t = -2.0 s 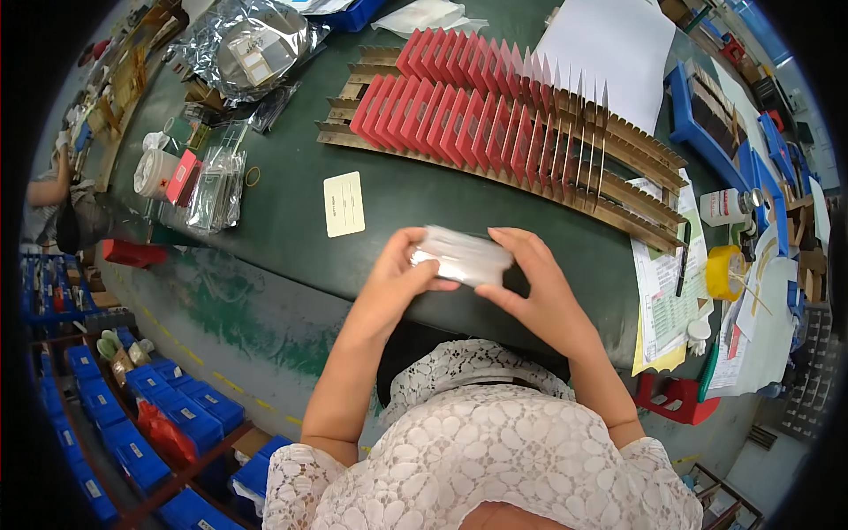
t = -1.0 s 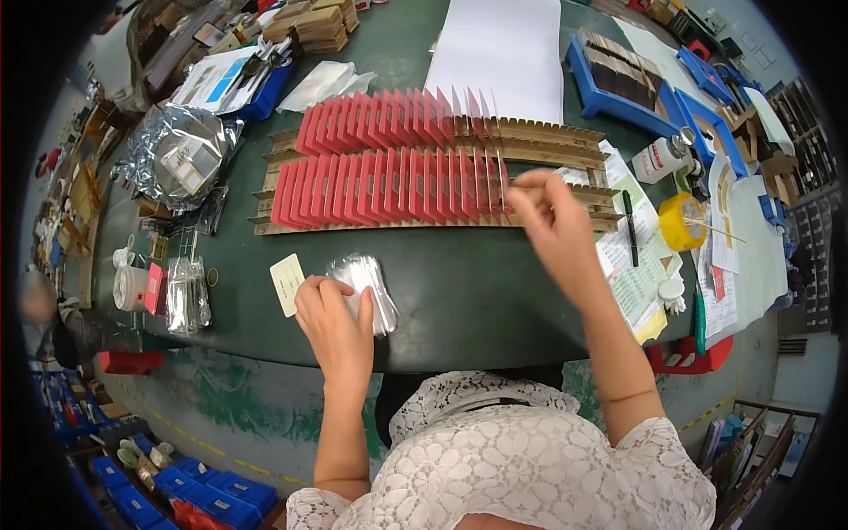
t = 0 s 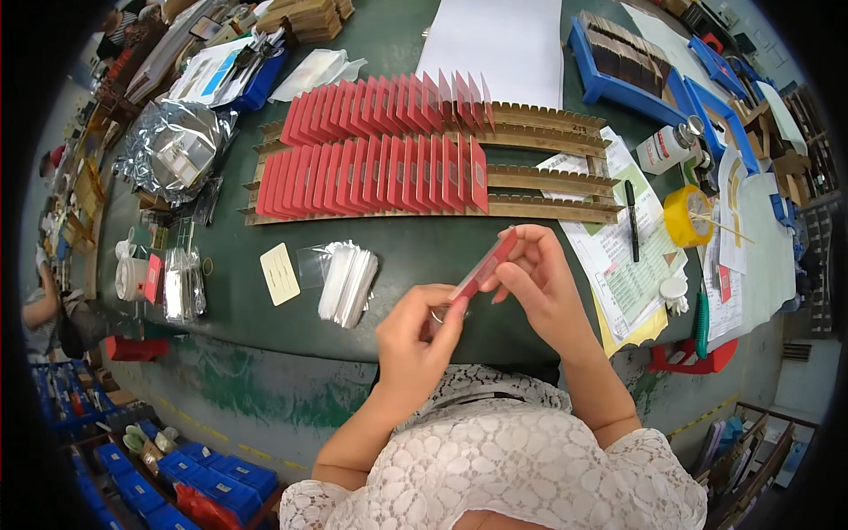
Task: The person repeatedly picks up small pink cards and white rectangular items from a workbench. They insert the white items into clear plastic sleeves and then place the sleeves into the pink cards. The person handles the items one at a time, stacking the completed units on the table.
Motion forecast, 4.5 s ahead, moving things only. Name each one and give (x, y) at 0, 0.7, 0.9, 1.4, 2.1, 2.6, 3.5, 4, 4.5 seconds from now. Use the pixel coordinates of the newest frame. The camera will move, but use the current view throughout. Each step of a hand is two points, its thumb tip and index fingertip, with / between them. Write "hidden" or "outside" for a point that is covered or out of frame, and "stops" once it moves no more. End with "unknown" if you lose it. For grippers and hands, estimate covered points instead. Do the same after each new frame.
pink QR card with silver back: (485, 266) (494, 286) (488, 300) (481, 302) (533, 295) (536, 297) (522, 328) (539, 323) (536, 328)
clear plastic sleeve: (440, 314) (431, 304) (429, 305) (425, 307) (457, 332) (465, 329) (471, 303) (468, 345) (479, 353)
left hand: (462, 305)/(454, 298) (447, 295)/(456, 288) (430, 286)/(445, 277) (443, 313)/(441, 302) (443, 311)/(461, 317) (462, 329)/(470, 332) (423, 307)/(425, 274) (455, 344)/(447, 340) (467, 351)/(470, 349)
right hand: (502, 264)/(505, 238) (553, 285)/(537, 270) (539, 310)/(532, 294) (532, 305)/(538, 248) (527, 338)/(538, 257) (527, 340)/(543, 257) (534, 363)/(514, 287) (544, 367)/(535, 279) (533, 369)/(544, 287)

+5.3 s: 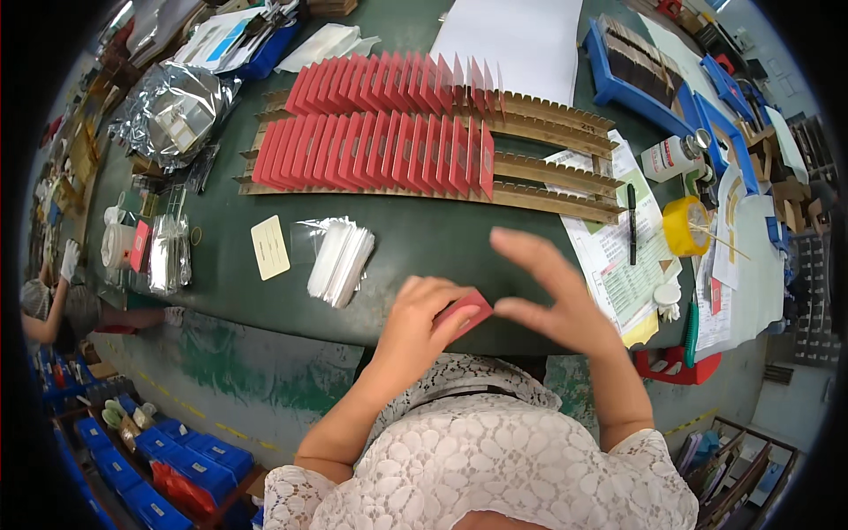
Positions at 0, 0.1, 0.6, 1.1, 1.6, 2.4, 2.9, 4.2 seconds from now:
pink QR card with silver back: (488, 162) (488, 162) (489, 275) (477, 269) (479, 270) (498, 255) (509, 255) (480, 256)
clear plastic sleeve: hidden hidden hidden hidden (316, 232) (296, 237) (410, 297) (502, 395)
left hand: (465, 307)/(464, 288) (450, 289)/(448, 264) (453, 304)/(458, 275) (424, 291)/(424, 274) (329, 235)/(318, 236) (284, 226)/(274, 220) (407, 268)/(417, 277) (491, 389)/(500, 379)
right hand: (502, 313)/(501, 240) (503, 227)/(520, 142) (484, 336)/(497, 233) (503, 295)/(496, 270) (505, 293)/(500, 268) (523, 266)/(513, 263) (533, 265)/(523, 264) (508, 263)/(502, 271)

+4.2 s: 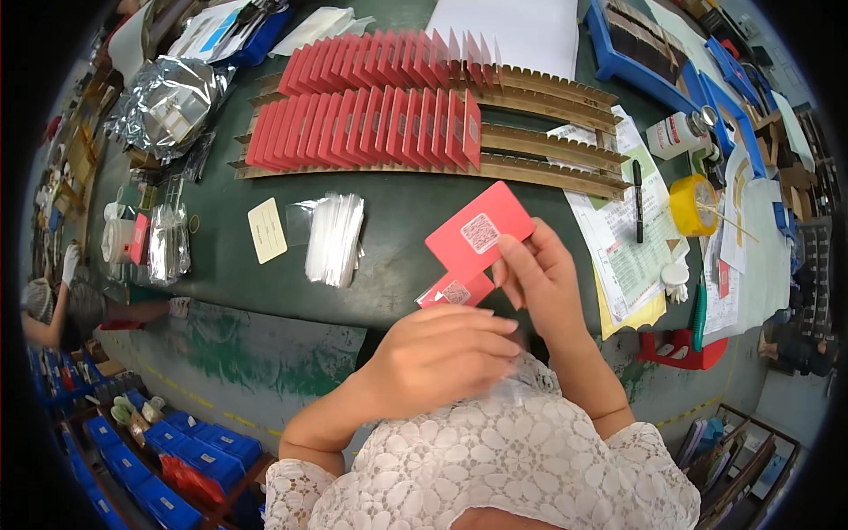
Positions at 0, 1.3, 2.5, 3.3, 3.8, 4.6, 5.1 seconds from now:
pink QR card with silver back: (480, 232) (489, 266) (488, 241) (508, 237) (503, 244) (447, 289) (439, 297)
clear plastic sleeve: (504, 378) (438, 289) (420, 265) (442, 271) (456, 275) (447, 289) (441, 296)
left hand: (492, 372)/(501, 361) (457, 299)/(455, 291) (452, 282)/(453, 257) (421, 263)/(443, 268) (445, 280)/(449, 276) (374, 248)/(363, 246) (336, 236)/(331, 236)
right hand: (509, 239)/(503, 247) (514, 281)/(509, 240) (498, 287)/(517, 200) (533, 249)/(527, 245) (529, 261)/(524, 251) (495, 267)/(486, 231) (463, 291)/(445, 266)

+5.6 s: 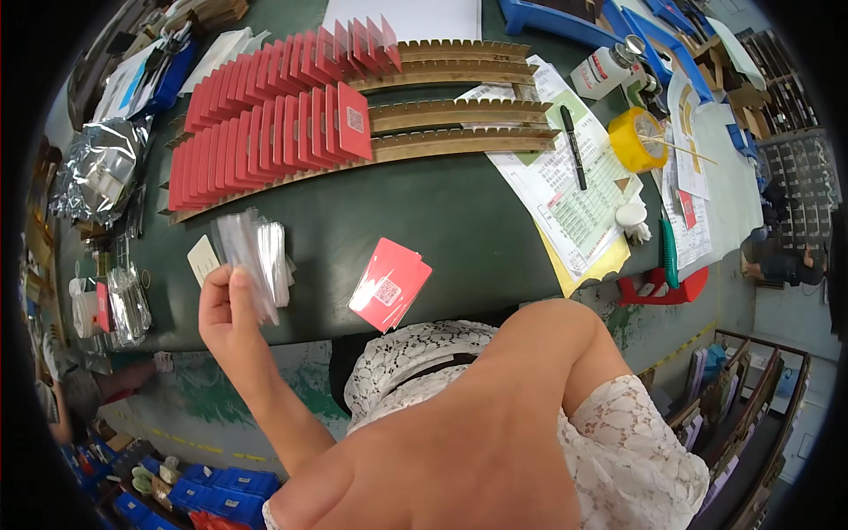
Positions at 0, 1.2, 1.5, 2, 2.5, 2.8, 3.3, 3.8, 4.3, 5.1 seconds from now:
thin bunch of clear plastic sleeves: (246, 258) (334, 259) (296, 277) (304, 285) (319, 280) (320, 277) (344, 297) (367, 298) (358, 290) (328, 293)
pink QR card with silver back: (354, 122) (354, 122) (354, 122) (371, 169) (374, 230) (377, 230) (406, 208) (390, 230) (414, 201) (400, 235)
left hand: (233, 273)/(241, 272) (307, 325)/(297, 224) (271, 257)/(288, 217) (329, 263)/(342, 247) (354, 272)/(348, 240) (356, 269)/(353, 241) (357, 277)/(381, 270) (408, 298)/(402, 282) (375, 276)/(384, 269) (357, 277)/(374, 283)
right hand: outside (376, 233)/(377, 218) (355, 258)/(352, 222) (379, 235)/(364, 111) (421, 247)/(419, 150) (424, 251)/(400, 208) (437, 216)/(427, 203) (427, 242)/(417, 225) (453, 220)/(444, 200) (442, 246)/(432, 230)

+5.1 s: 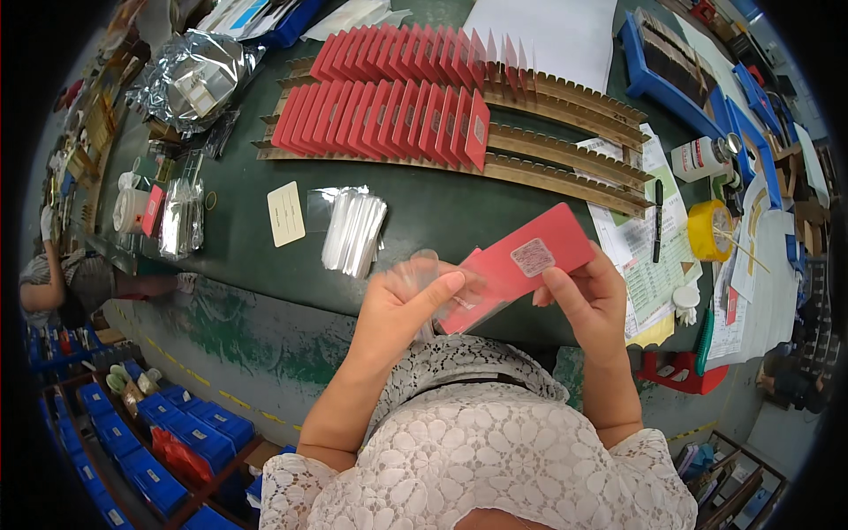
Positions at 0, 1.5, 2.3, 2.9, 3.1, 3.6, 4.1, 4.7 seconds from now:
thin bunch of clear plastic sleeves: (424, 282) (420, 270) (428, 294) (439, 290) (450, 291) (454, 291) (445, 291) (431, 272)
pink QR card with silver back: (530, 256) (481, 309) (481, 309) (481, 309) hidden hidden hidden hidden
pink QR card with silver back: (477, 130) (494, 244) (522, 236) (535, 246) (532, 251) (532, 257) (522, 265) (479, 297)
left hand: (458, 276)/(470, 287) (459, 273)/(465, 256) (455, 273)/(475, 262) (479, 301)/(472, 295) (492, 319)/(479, 310) (494, 328)/(467, 308) (491, 324)/(480, 293) (471, 284)/(467, 277)
right hand: (546, 276)/(541, 258) (514, 289)/(541, 205) (541, 251)/(541, 244) (559, 266)/(563, 252) (553, 272)/(561, 252) (555, 278)/(565, 252) (548, 276)/(547, 261) (504, 304)/(497, 254)

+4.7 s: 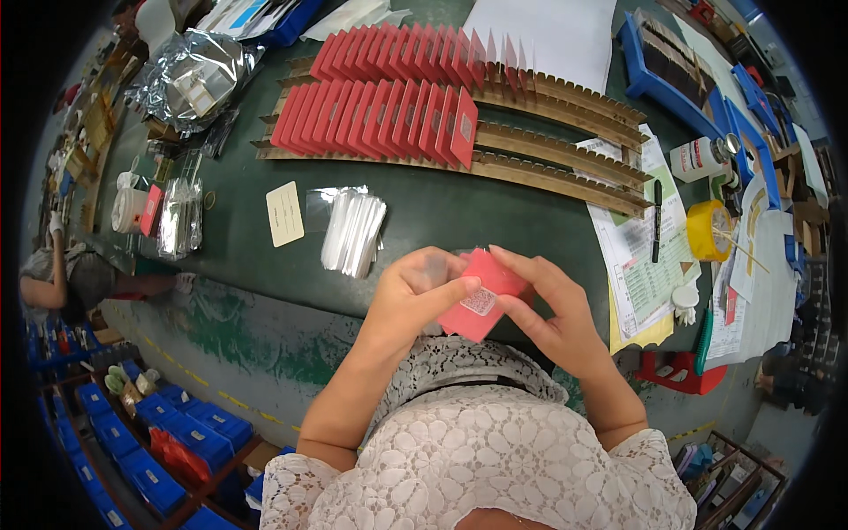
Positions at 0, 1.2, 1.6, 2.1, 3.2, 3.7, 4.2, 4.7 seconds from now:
thin bunch of clear plastic sleeves: (431, 272) (430, 283) (422, 278) (445, 295) (423, 271) (414, 290) (419, 275) (441, 303)
pink QR card with silver back: (480, 297) (468, 312) (468, 312) hidden hidden hidden hidden hidden
pink QR card with silver back: (464, 127) (504, 241) (512, 242) (508, 254) (481, 294) (480, 279) stops
pink QR card with silver back: hidden (452, 127) (452, 127) (452, 127) (452, 127) (452, 125) (489, 238) (520, 228)
left hand: (471, 284)/(468, 276) (465, 274)/(468, 271) (466, 278)/(465, 279) (487, 304)/(483, 292) (454, 262)/(455, 258) (431, 257)/(446, 251) (459, 279)/(458, 256) (457, 270)/(484, 264)
right hand: (504, 304)/(497, 253) (505, 287)/(531, 205) (538, 261)/(536, 241) (532, 263)/(529, 248) (502, 294)/(493, 253) (450, 167)/(446, 84) (494, 290)/(515, 203) (539, 238)/(532, 237)

